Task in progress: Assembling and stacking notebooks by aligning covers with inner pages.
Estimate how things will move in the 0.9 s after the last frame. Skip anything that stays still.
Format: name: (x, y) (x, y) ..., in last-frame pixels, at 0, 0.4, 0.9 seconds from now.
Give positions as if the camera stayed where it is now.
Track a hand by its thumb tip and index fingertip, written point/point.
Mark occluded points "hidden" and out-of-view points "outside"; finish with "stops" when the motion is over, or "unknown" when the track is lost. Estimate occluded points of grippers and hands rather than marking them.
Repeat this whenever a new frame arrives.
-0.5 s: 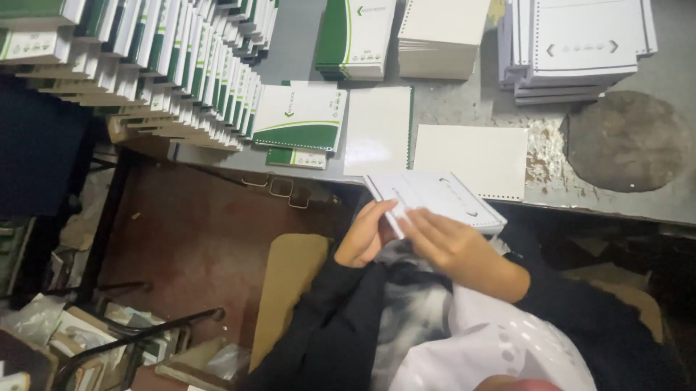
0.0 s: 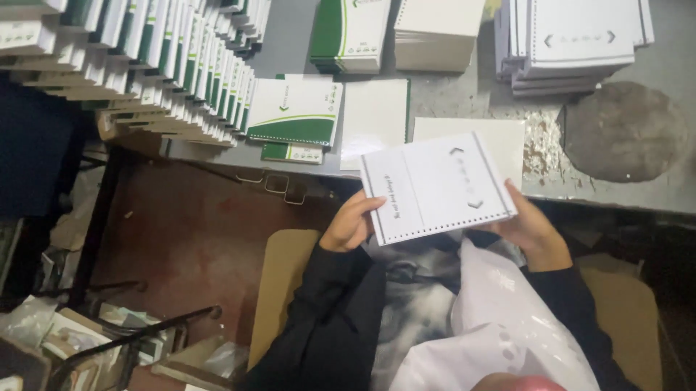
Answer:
stack of white punched notebook pages: (437, 188) (442, 207) (457, 172)
left hand: (385, 197)/(391, 183) (406, 209)/(404, 201) (410, 180)/(401, 188)
right hand: (502, 171)/(471, 183) (480, 216)/(482, 208) (496, 188)/(505, 186)

